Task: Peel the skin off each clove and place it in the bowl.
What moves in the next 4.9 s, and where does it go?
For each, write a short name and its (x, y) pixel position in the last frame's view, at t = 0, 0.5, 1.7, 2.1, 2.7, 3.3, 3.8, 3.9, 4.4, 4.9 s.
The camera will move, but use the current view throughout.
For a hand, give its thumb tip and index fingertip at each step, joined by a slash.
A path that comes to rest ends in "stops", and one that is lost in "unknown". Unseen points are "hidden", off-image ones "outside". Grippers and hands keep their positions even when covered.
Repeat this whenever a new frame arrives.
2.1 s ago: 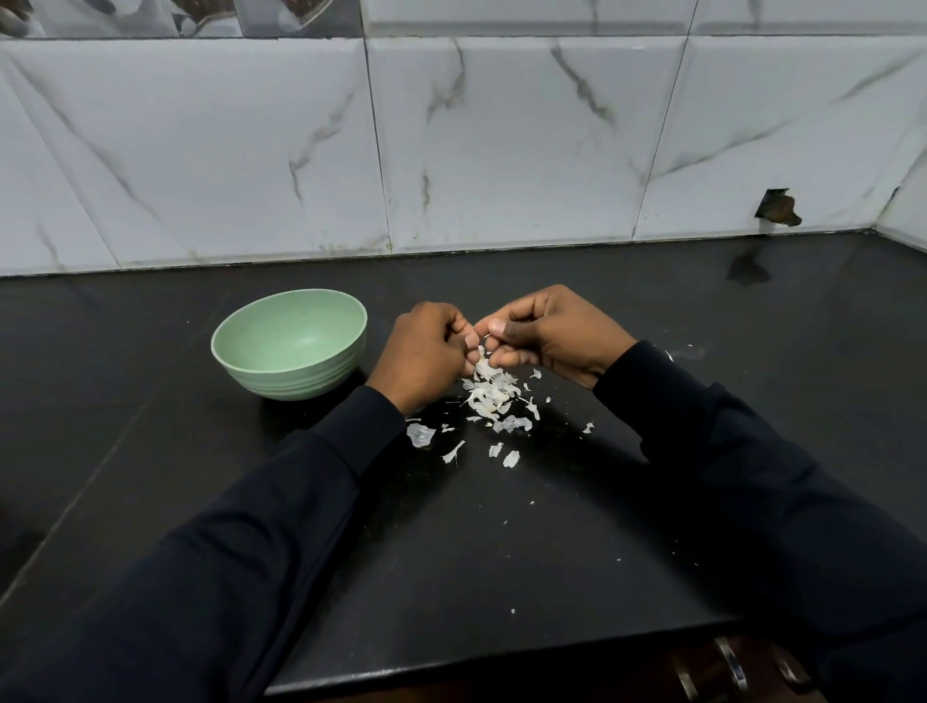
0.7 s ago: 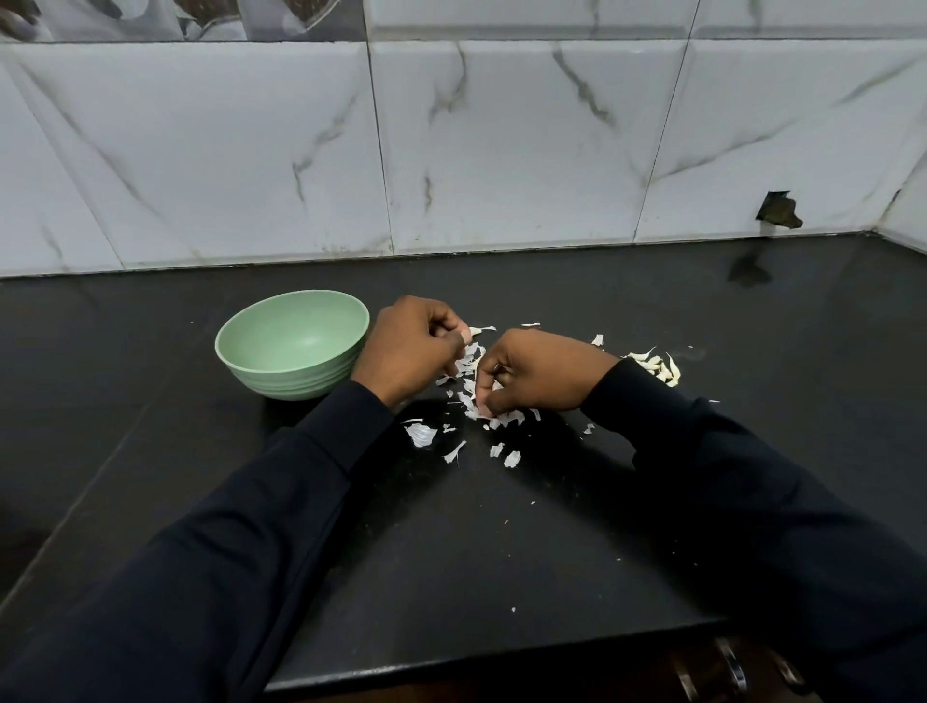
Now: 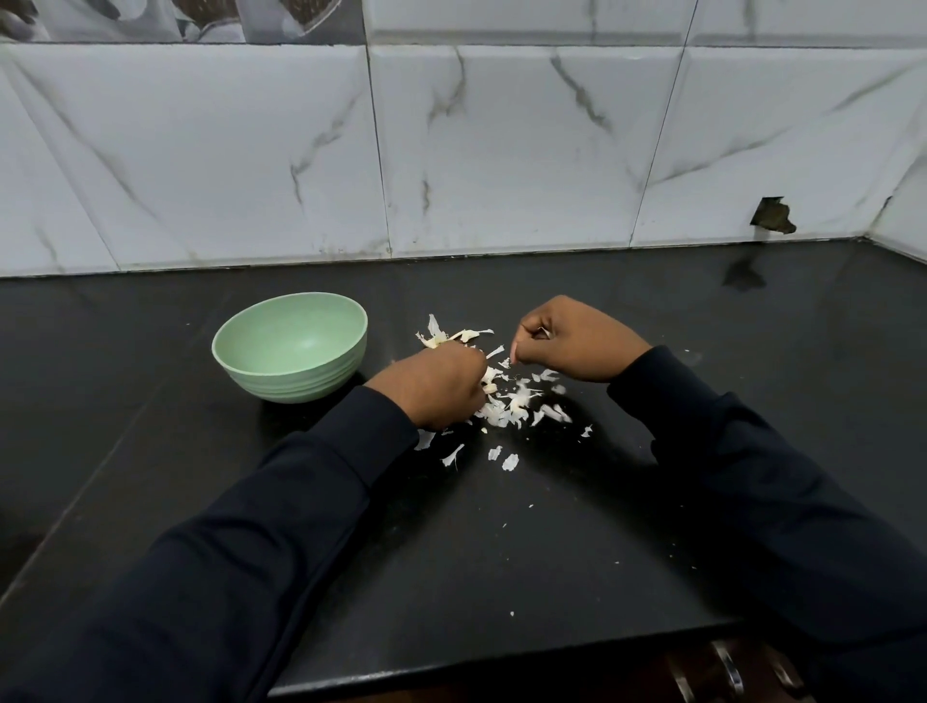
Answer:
garlic clove: hidden hidden (468, 335) (469, 336) (570, 320) (626, 365) hidden hidden hidden hidden
left hand: (470, 377)/(455, 386) (484, 335)/(484, 336) (431, 312)/(435, 319) (427, 324)/(436, 330) (433, 331)/(439, 334) (412, 338)/(435, 336) (407, 331)/(430, 336) (410, 329)/(426, 336) (436, 352)/(432, 338) (442, 337)/(437, 333)
right hand: (517, 349)/(523, 365) (489, 338)/(502, 363) (513, 325)/(506, 326) (482, 331)/(464, 332) (581, 310)/(568, 308) (621, 388)/(614, 377) (630, 435)/(586, 384) (636, 430)/(590, 385) (549, 387)/(534, 365) (536, 392)/(516, 385)

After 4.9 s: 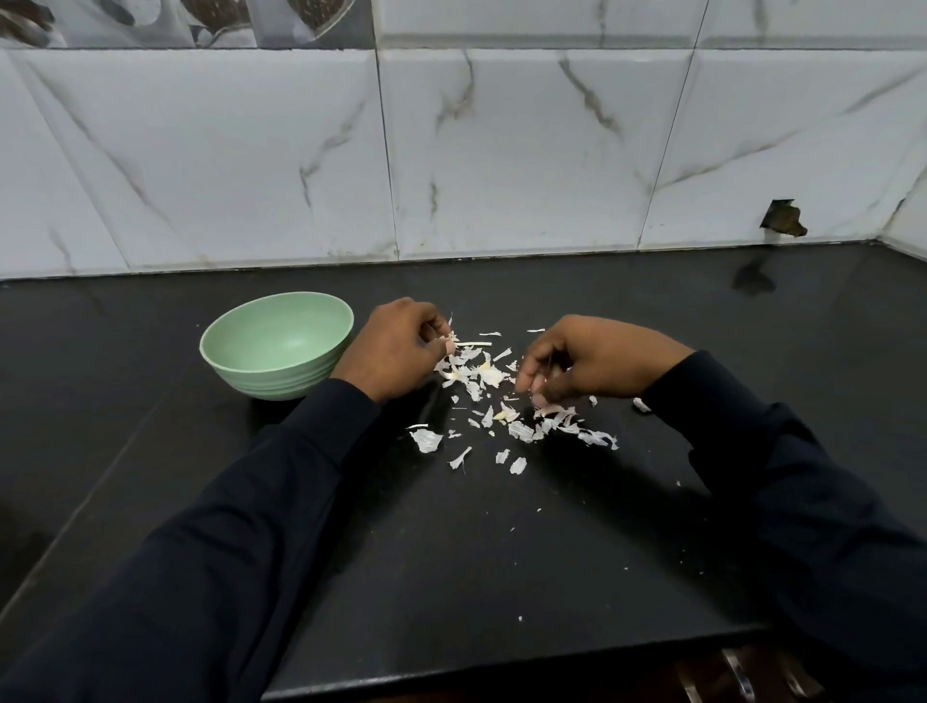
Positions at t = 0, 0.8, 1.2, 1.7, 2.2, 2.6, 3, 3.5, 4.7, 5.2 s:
small cluster of garlic cloves: hidden hidden hidden (444, 351) (465, 339) (503, 352) (521, 337) (510, 341) (527, 354) (514, 357)
left hand: (449, 340)/(445, 336) (435, 324)/(432, 335) (438, 338)/(435, 318) (436, 349)/(437, 351) (453, 346)/(452, 334) (488, 348)/(470, 314) (492, 371)/(504, 353) (508, 342)/(507, 349) (488, 326)/(488, 337) (508, 354)/(501, 355)
right hand: (544, 395)/(523, 388) (644, 349)/(642, 350) (635, 330)/(630, 332) (632, 319)/(629, 324) (598, 309)/(592, 310) (506, 363)/(498, 342) (525, 351)/(522, 331) (512, 354)/(512, 337) (531, 353)/(529, 361) (535, 358)/(510, 358)

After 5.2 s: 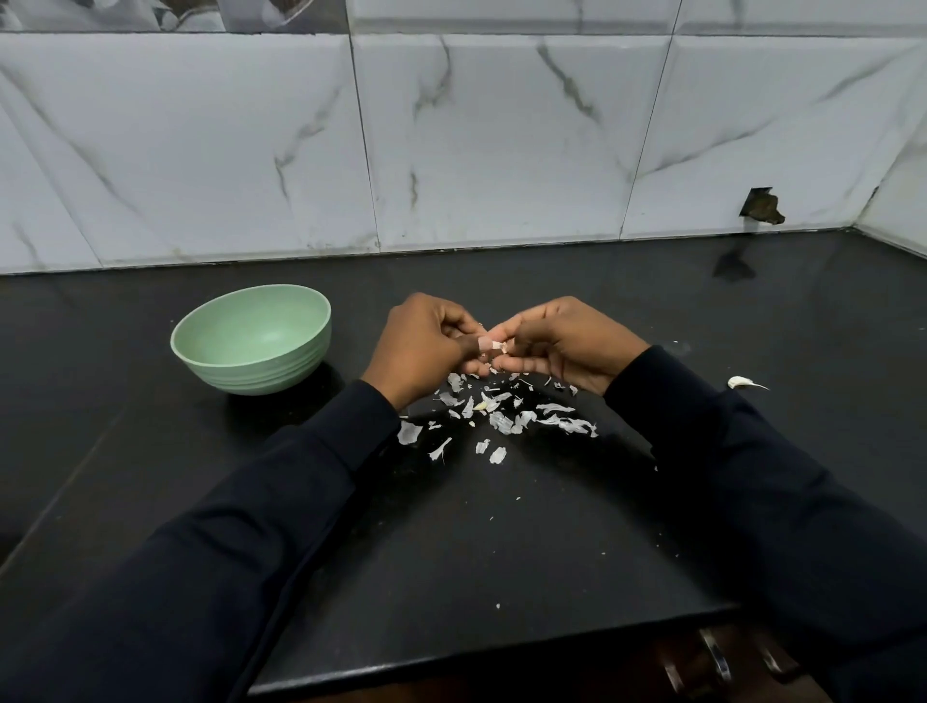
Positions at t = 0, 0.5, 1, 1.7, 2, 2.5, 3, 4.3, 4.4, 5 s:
garlic clove: hidden hidden hidden hidden hidden (424, 367) (476, 331) (494, 342) (493, 343) (622, 354)
left hand: (488, 344)/(481, 345) (407, 324)/(424, 322) (425, 368)/(433, 367) (390, 335)/(410, 336) (408, 368)/(423, 366) (416, 360)/(423, 367) (461, 327)/(465, 336) (483, 334)/(478, 342) (481, 328)/(481, 339) (438, 319)/(441, 329)
right hand: (515, 347)/(490, 348) (525, 349)/(515, 347) (530, 339)/(525, 344) (517, 321)/(512, 324) (506, 329)/(506, 338) (509, 332)/(506, 341) (484, 336)/(488, 349) (497, 344)/(493, 337) (500, 347)/(496, 335) (617, 348)/(616, 352)

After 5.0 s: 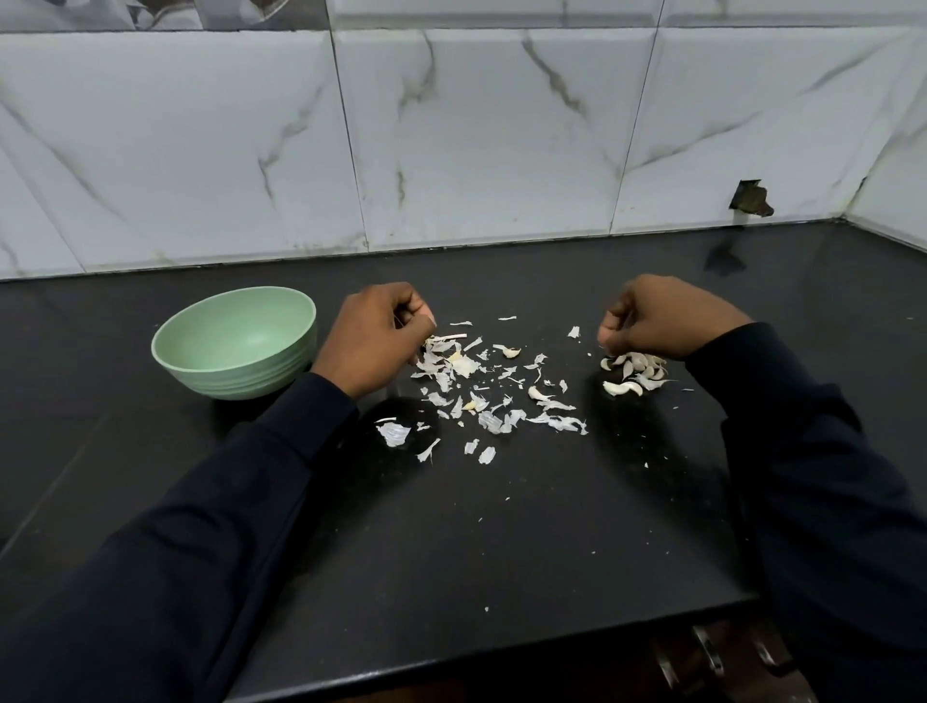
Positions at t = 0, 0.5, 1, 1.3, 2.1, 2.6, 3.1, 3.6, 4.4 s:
pile of papery garlic skins: (471, 390) (471, 390) (471, 390) (471, 390) (471, 390) (471, 390) (471, 390) (471, 390) (418, 363)
garlic clove: (537, 394) (526, 397) (613, 360) hidden hidden hidden hidden hidden hidden
garlic clove: (475, 404) (475, 404) (475, 404) (479, 409) (451, 339) (481, 342) (614, 347) hidden hidden
left hand: (424, 319)/(427, 329) (429, 321)/(431, 332) (444, 339)/(447, 345) (485, 414)/(478, 405) (449, 341)/(429, 305) (459, 323)/(451, 307) (425, 337)/(413, 299) (425, 315)/(435, 293) (413, 291)/(397, 289)
right hand: (606, 344)/(606, 348) (528, 400)/(527, 396) (607, 356)/(618, 357) (557, 338)/(563, 338) (499, 318)/(494, 314) (496, 342)/(482, 347) (604, 325)/(611, 331) (540, 317)/(580, 356) (390, 348)/(461, 290)

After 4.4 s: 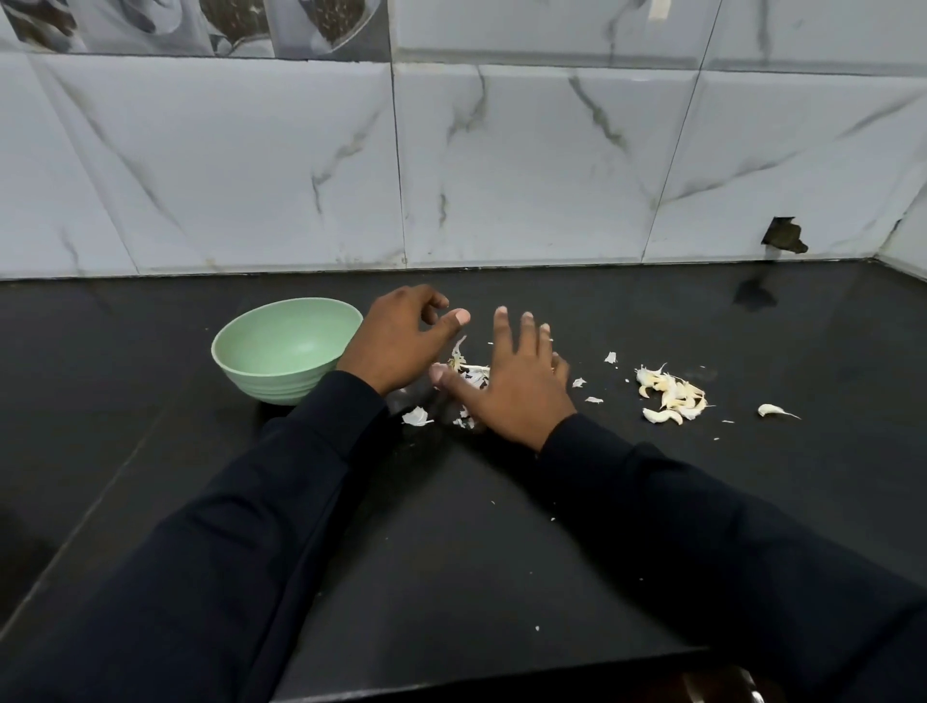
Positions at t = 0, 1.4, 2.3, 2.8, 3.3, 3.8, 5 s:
pile of papery garlic skins: (472, 380) (502, 383) (502, 383) (502, 383) (502, 383) (503, 367) (512, 360)
left hand: (462, 309)/(445, 307) (467, 361)/(456, 385) (538, 462)/(557, 487) (547, 459)/(567, 486) (577, 455)/(595, 452) (573, 422)/(573, 378) (498, 368)/(495, 332)
right hand: (438, 363)/(504, 311) (663, 348)/(659, 356) (531, 389)/(522, 391) (541, 381)/(536, 384) (592, 322)/(594, 327) (684, 329)/(686, 341) (482, 401)/(531, 350)

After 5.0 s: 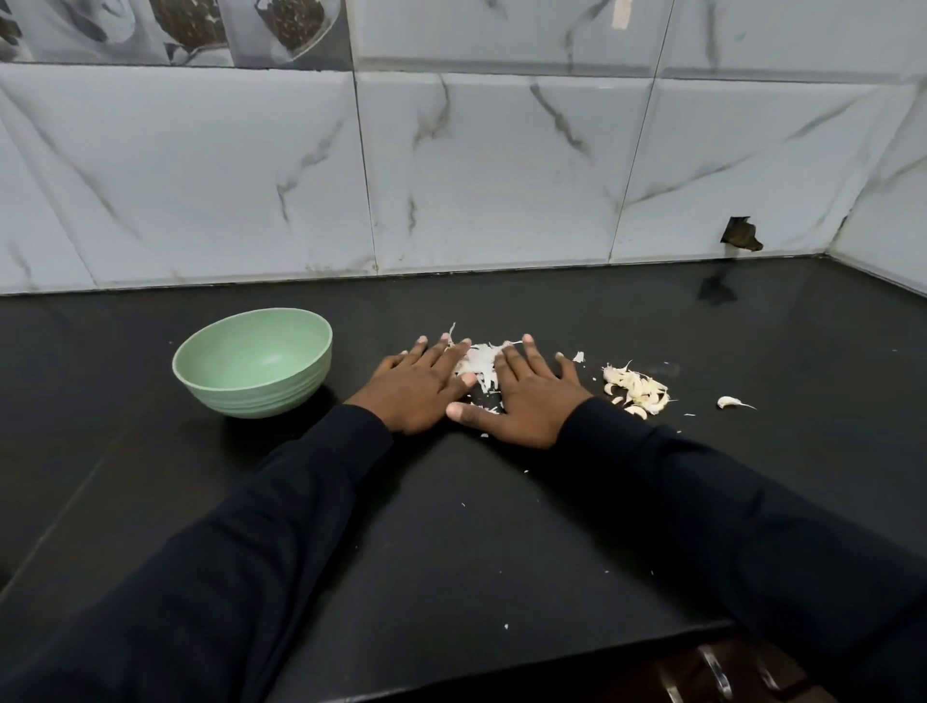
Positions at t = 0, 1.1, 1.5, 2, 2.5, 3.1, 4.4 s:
pile of papery garlic skins: (479, 364) (447, 359) (471, 349) stops
left hand: (468, 372)/(465, 336) (392, 278)/(426, 332) (442, 301)/(478, 375) (373, 268)/(436, 319) (394, 279)/(430, 341) (420, 301)/(441, 358) (441, 309)/(441, 346)
right hand: (452, 405)/(501, 353) (482, 292)/(465, 329) (566, 296)/(601, 342) (525, 303)/(579, 362) (517, 281)/(539, 355) (463, 339)/(518, 373) (603, 384)/(605, 379)

